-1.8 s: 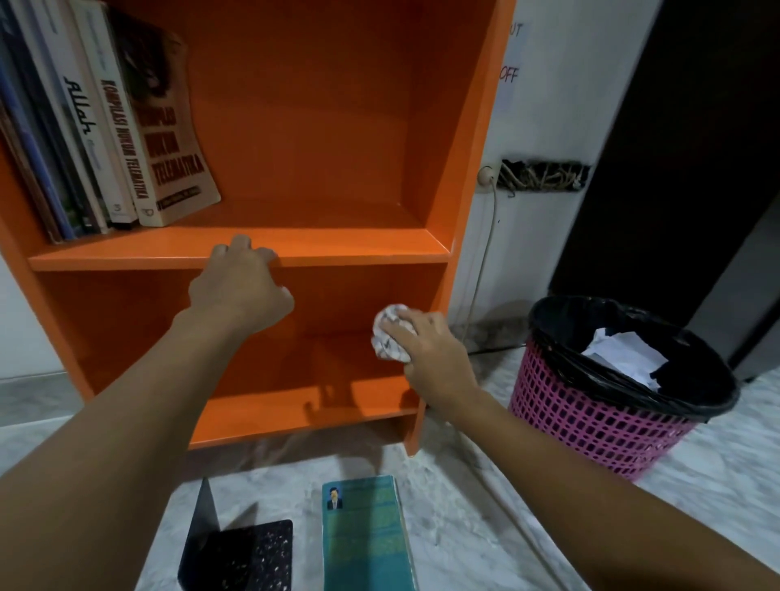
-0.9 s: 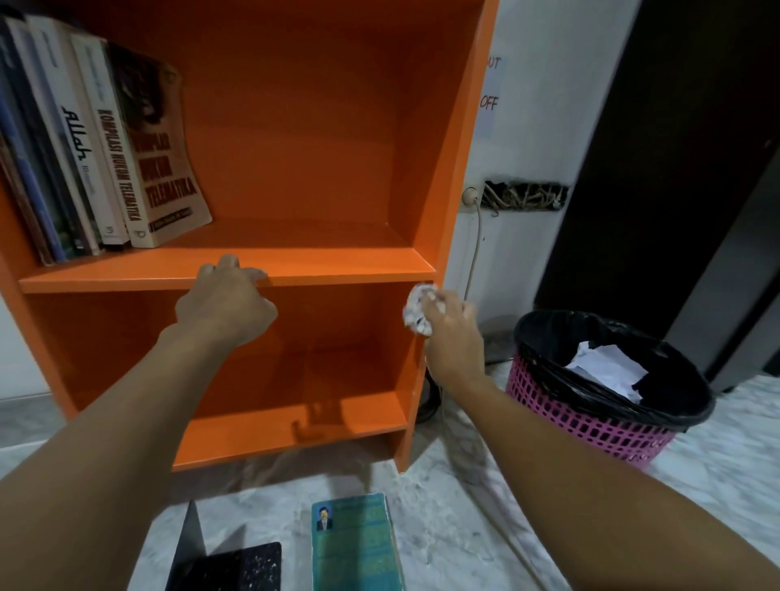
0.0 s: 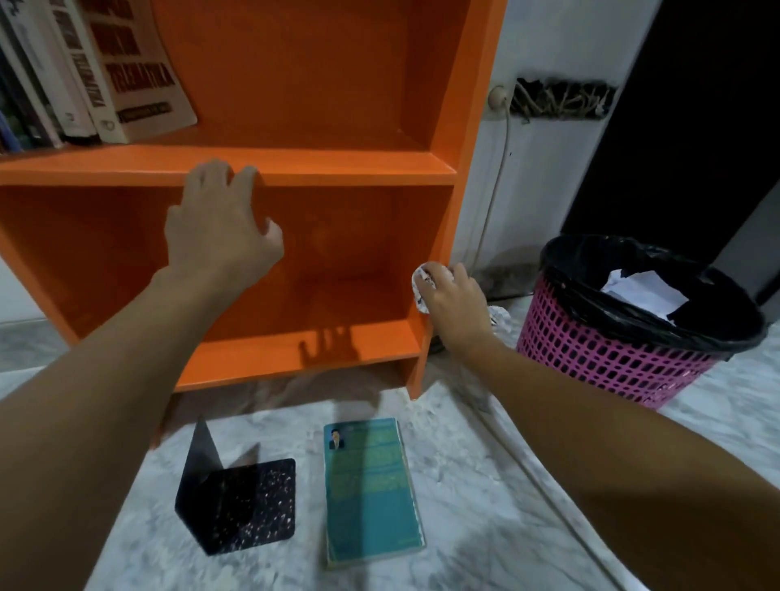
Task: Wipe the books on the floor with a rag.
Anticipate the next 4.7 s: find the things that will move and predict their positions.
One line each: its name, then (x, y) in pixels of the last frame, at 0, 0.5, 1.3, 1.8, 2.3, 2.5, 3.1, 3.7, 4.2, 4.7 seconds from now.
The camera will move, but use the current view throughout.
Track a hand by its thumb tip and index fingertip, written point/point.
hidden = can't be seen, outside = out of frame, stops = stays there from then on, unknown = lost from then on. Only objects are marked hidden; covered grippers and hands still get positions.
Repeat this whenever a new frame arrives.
white checkered rag: (425, 290) (405, 336) (352, 491) (367, 412) (372, 429) (339, 538) (347, 433) (379, 456) (420, 421) (405, 445)
green paperback book: (370, 487) (370, 487) (370, 487) (370, 487) (370, 487) (370, 487) (370, 487) (363, 495) (367, 433) (372, 497)
left hand: (272, 217)/(244, 166) (293, 228)/(246, 163) (329, 548)/(330, 568) (338, 551)/(337, 540) (337, 550)/(339, 550) (333, 547)/(335, 556) (332, 543)/(331, 547) (339, 509)/(327, 530) (365, 466)/(362, 450) (353, 477)/(351, 485)
right hand: (440, 302)/(424, 273) (421, 356)/(401, 323) (374, 495)/(344, 465) (380, 421)/(374, 401) (385, 435)/(373, 412) (359, 550)/(329, 518) (367, 439)/(353, 418) (389, 463)/(383, 438) (427, 404)/(420, 395) (408, 445)/(406, 426)

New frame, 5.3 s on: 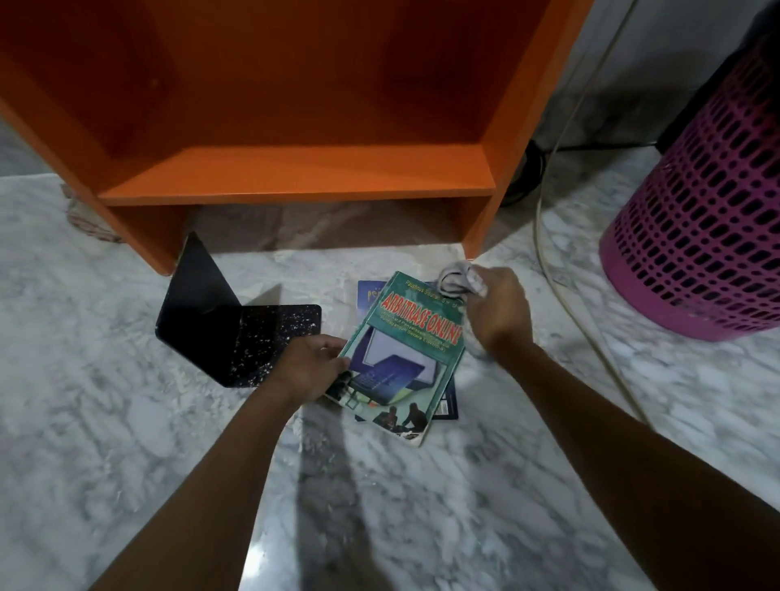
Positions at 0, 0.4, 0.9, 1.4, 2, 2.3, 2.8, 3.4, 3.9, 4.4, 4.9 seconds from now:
white checkered rag: (461, 288) (357, 312) (339, 424) (441, 306) (467, 301) (453, 204) hidden hidden outside outside outside
green paperback book: (400, 357) (399, 357) (403, 350) (400, 355) (399, 336) (350, 224) hidden hidden outside outside outside
left hand: (344, 363)/(347, 352) (324, 334)/(340, 364) (319, 315)/(346, 364) (366, 342)/(347, 353) (396, 313)/(395, 315) (350, 194)/(347, 218) unknown
right hand: (469, 288)/(466, 278) (381, 316)/(351, 288) (372, 421)/(327, 412) (443, 322)/(454, 287) (475, 297)/(465, 282) (461, 195)/(441, 181) unknown

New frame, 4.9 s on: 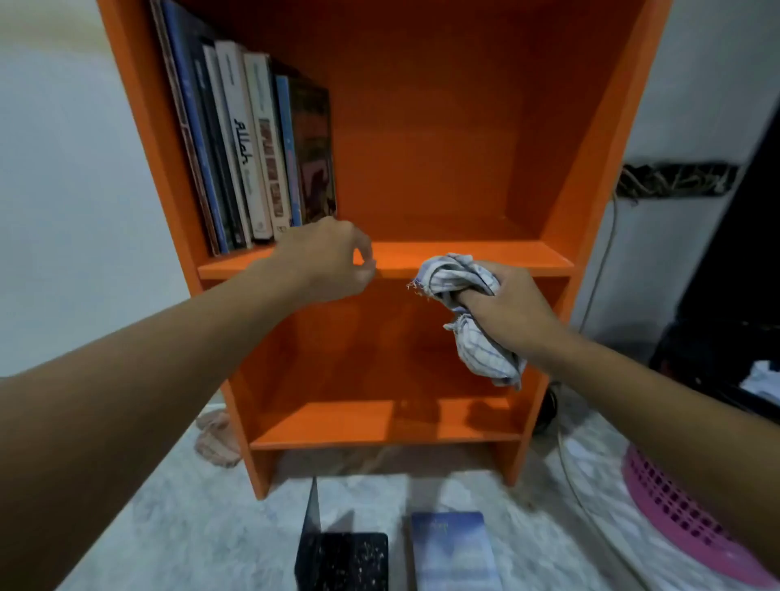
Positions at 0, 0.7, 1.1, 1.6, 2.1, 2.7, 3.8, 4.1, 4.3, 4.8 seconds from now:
white checkered rag: (468, 311) (495, 520) outside (425, 542) (433, 550) (450, 587) (498, 497) (508, 508) (520, 515) (525, 514)
blue paperback book (Sang Pemimpi): (453, 556) (453, 556) (453, 556) (453, 556) (453, 556) (453, 556) (453, 556) outside outside outside
left hand: (378, 259)/(373, 254) (449, 538)/(439, 543) outside outside outside outside (425, 579)/(413, 566) outside/(441, 569) outside/(437, 561) outside/(436, 551)
right hand: (459, 296)/(449, 294) (494, 505)/(476, 486) outside (456, 558)/(421, 528) (459, 572)/(427, 535) outside/(442, 571) (511, 503)/(500, 495) (519, 506)/(511, 483) (532, 513)/(520, 498) (536, 513)/(526, 493)

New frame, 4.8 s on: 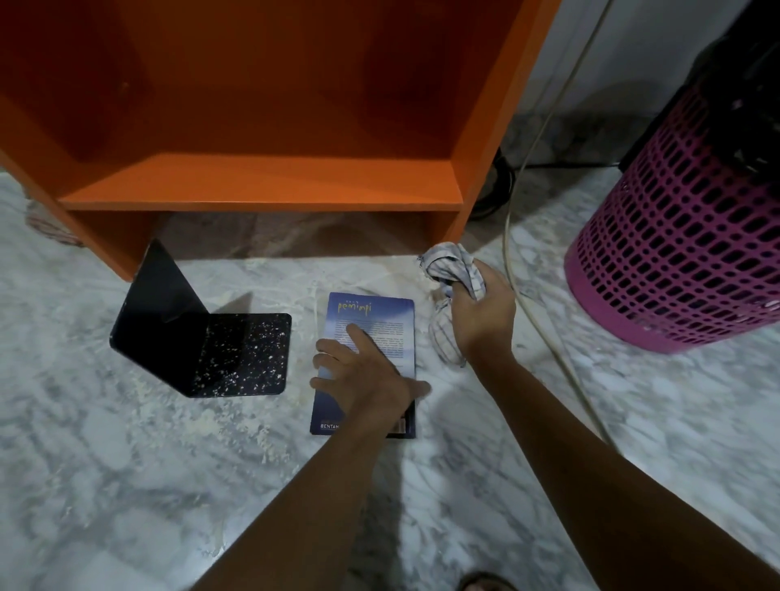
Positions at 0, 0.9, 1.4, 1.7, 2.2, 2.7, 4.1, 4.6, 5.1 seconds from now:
white checkered rag: (448, 286) (303, 340) (374, 289) (327, 264) (344, 298) (360, 328) (387, 274) (292, 331) (248, 360)
blue paperback book (Sang Pemimpi): (366, 363) (292, 361) (304, 356) (309, 370) (305, 371) (300, 374) (330, 323) (305, 302) (277, 287)
left hand: (433, 381)/(343, 325) (289, 357)/(300, 316) (293, 359)/(311, 313) (299, 359)/(321, 317) (293, 357)/(323, 327) (289, 364)/(315, 325) (302, 282)/(319, 280) (292, 262)/(294, 274) (252, 252)/(262, 256)
right hand: (461, 285)/(454, 266) (316, 341)/(305, 301) (383, 286)/(395, 265) (343, 291)/(319, 247) (363, 306)/(351, 266) (368, 318)/(368, 306) (372, 270)/(369, 266) (312, 353)/(290, 308) (254, 374)/(226, 343)

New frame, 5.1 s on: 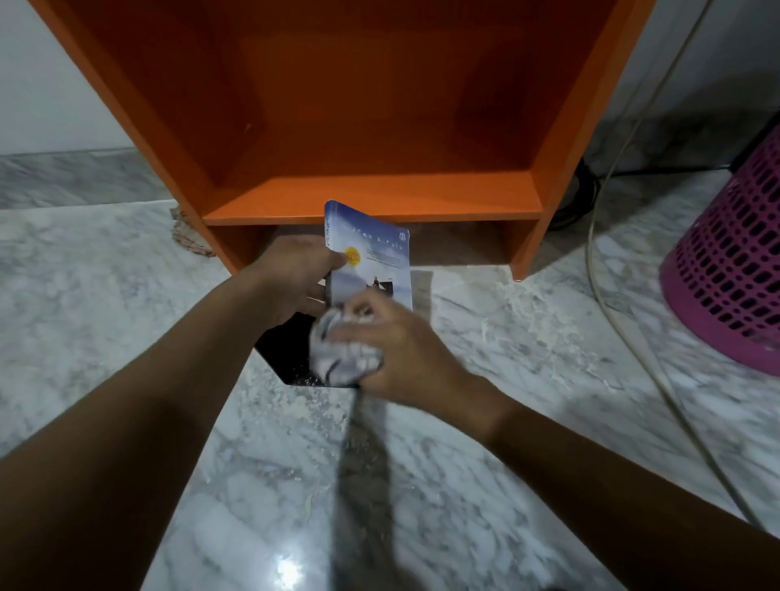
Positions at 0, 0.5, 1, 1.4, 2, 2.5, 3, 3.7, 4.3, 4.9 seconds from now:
white checkered rag: (342, 350) (369, 334) (352, 352) (370, 328) (427, 369) (398, 275) outside outside outside outside
blue paperback book (Sang Pemimpi): (368, 288) (361, 298) (357, 298) (353, 317) (349, 304) (329, 284) outside outside outside outside
left hand: (348, 257)/(355, 261) (337, 265)/(345, 265) (333, 271)/(335, 272) (340, 279)/(337, 286) (312, 265)/(312, 269) (303, 223)/(309, 228) unknown
right hand: (347, 363)/(326, 333) (377, 347)/(381, 318) (356, 369)/(360, 337) (366, 338)/(363, 311) (432, 358)/(448, 350) (392, 271)/(394, 265) unknown

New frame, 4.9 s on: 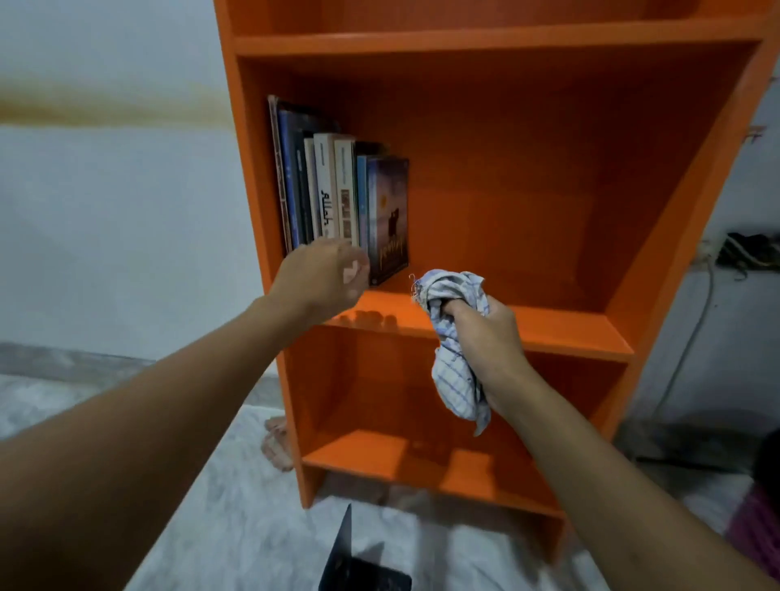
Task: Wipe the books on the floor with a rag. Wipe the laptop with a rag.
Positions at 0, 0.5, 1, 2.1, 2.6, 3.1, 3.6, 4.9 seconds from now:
white checkered rag: (455, 339) (437, 516) (446, 526) outside outside (375, 515) outside (372, 556)
black L-shaped metal bookend: (353, 569) outside outside (330, 548) (308, 535) (299, 540) (305, 528) (274, 529)
left hand: (367, 266)/(369, 264) (351, 561)/(335, 551) (339, 556)/(338, 556) (294, 513)/(296, 511) (277, 498)/(291, 482) (273, 498)/(288, 491) (270, 501)/(284, 493) (250, 490)/(266, 473)
right hand: (446, 309)/(453, 314) (432, 488)/(444, 507) (452, 523)/(466, 547) outside outside (389, 540)/(385, 496) outside (381, 565)/(374, 577)

